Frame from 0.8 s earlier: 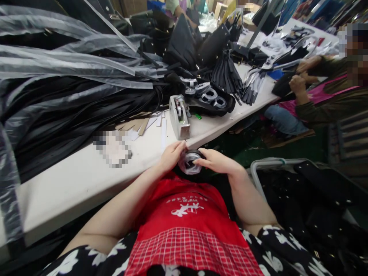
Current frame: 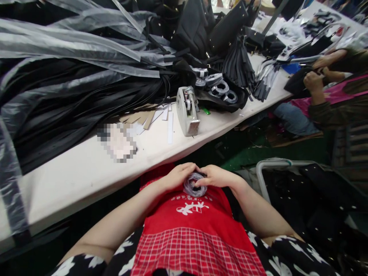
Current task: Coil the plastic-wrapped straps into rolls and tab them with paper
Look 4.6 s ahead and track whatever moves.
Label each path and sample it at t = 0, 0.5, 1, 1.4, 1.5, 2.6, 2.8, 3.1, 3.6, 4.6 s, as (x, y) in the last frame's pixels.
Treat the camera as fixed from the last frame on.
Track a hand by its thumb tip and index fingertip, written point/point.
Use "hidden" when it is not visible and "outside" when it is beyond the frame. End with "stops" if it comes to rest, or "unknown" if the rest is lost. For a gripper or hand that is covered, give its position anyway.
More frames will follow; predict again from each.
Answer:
plastic-wrapped black strap: (195, 185) (185, 188) (179, 189) (184, 188) (185, 188) (189, 193) (191, 194) (191, 195) (190, 190) (185, 186)
white paper strip with brown back: (170, 127) (170, 127) (168, 130) (213, 167) (213, 172) (195, 179) (194, 179) (192, 180) (193, 178) (188, 179)
left hand: (197, 168)/(200, 174) (186, 174)/(187, 178) (179, 174)/(181, 178) (183, 170)/(189, 177) (184, 170)/(190, 176) (193, 179)/(187, 185) (196, 184)/(190, 186) (194, 185)/(189, 187) (194, 180)/(190, 185) (190, 183)/(192, 179)
right hand: (194, 186)/(194, 182) (177, 151)/(176, 147) (179, 132)/(176, 130) (222, 156)/(224, 157) (219, 163)/(223, 163) (193, 179)/(195, 170) (192, 179)/(194, 169) (198, 168)/(196, 175) (193, 175)/(193, 179) (196, 188)/(187, 177)

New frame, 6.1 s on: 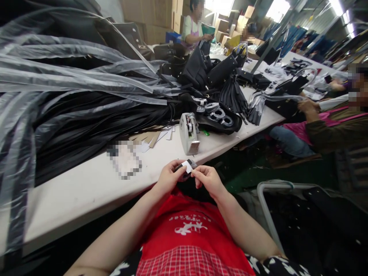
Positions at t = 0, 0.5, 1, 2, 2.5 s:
plastic-wrapped black strap: (186, 169) (185, 166) (187, 164) (210, 144) (205, 120)
white paper strip with brown back: (187, 166) (184, 164) (184, 165) (206, 140) hidden
left hand: (189, 167)/(187, 164) (189, 167)/(185, 161) (188, 172)/(188, 160) (179, 163)/(177, 149) (169, 161)/(167, 154)
right hand: (191, 170)/(192, 177) (188, 170)/(186, 172) (195, 168)/(192, 167) (211, 143)/(212, 139) (205, 126)/(202, 117)

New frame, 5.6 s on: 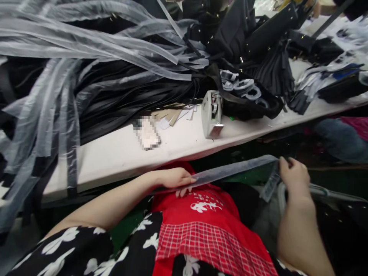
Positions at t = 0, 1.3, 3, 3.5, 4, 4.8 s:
plastic-wrapped black strap: (236, 168) (210, 152) (226, 148) (233, 141) (217, 150) (222, 152)
left hand: (201, 182)/(192, 197) (171, 100)/(174, 109) unknown
right hand: (269, 156)/(264, 150) (213, 169)/(207, 174) (224, 151)/(218, 152) (248, 169)/(231, 176) (206, 164)/(201, 164) unknown

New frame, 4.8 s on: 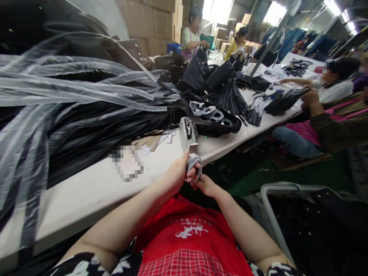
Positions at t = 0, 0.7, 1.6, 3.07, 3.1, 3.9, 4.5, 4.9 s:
plastic-wrapped black strap: (194, 166) (197, 170) (192, 178) (169, 213) (169, 213) (167, 209) (166, 207) (167, 210)
left hand: (188, 150)/(199, 166) (196, 161)/(187, 179) (192, 162)/(194, 162) (170, 196)/(174, 201) (168, 196)/(173, 201) (166, 194)/(171, 198) stops

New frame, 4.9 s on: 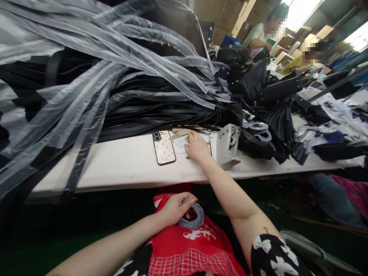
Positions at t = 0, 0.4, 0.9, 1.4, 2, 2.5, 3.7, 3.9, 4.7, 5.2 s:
plastic-wrapped black strap: (192, 215) (189, 213) (195, 215) (196, 216) (195, 217) (196, 219) (209, 225) (210, 228) (215, 232) (216, 231)
white paper strip with brown back: (199, 141) (199, 138) (205, 158) (205, 159) (204, 160) (207, 152) (222, 229) (225, 226) (225, 219) (226, 216)
left hand: (196, 200)/(197, 203) (193, 198)/(194, 201) (199, 200)/(199, 203) (200, 202)/(201, 204) (200, 203)/(201, 205) (200, 204)/(200, 206) (212, 206)/(212, 211) (213, 210)/(212, 214) (221, 224)/(218, 227) (218, 216)/(215, 221)
right hand: (189, 143)/(189, 137) (208, 148)/(203, 142) (205, 172)/(203, 171) (203, 175)/(202, 172) (203, 175)/(202, 173) (210, 164)/(207, 163) (228, 238)/(221, 235) (228, 230)/(222, 228) (216, 207)/(217, 214) (224, 215)/(220, 223)

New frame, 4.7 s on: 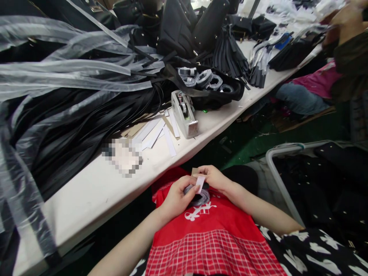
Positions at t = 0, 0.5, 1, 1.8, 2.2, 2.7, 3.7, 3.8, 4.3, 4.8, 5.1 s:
plastic-wrapped black strap: (198, 195) (199, 194) (199, 195) (200, 194) (201, 194) (202, 194) (204, 196) (203, 195) (190, 176) (177, 162) (171, 163)
white paper strip with brown back: (200, 181) (200, 178) (199, 185) (203, 184) (204, 186) (206, 187) (208, 191) (207, 190) (193, 168) (178, 158) (171, 159)
left hand: (199, 187)/(199, 190) (196, 182)/(197, 186) (194, 182)/(196, 185) (198, 190)/(203, 185) (199, 189)/(201, 185) (206, 188)/(205, 187) (209, 196)/(209, 192) (207, 193)/(209, 189) (192, 162)/(193, 163) (175, 157)/(176, 150) (169, 159)/(170, 151)
right hand: (192, 176)/(198, 180) (200, 178)/(202, 185) (200, 180)/(197, 184) (202, 178)/(199, 184) (202, 179)/(201, 183) (204, 180)/(206, 183) (207, 186)/(208, 187) (206, 183)/(208, 185) (202, 174)/(190, 164) (195, 145)/(188, 130) (188, 115)/(189, 122)

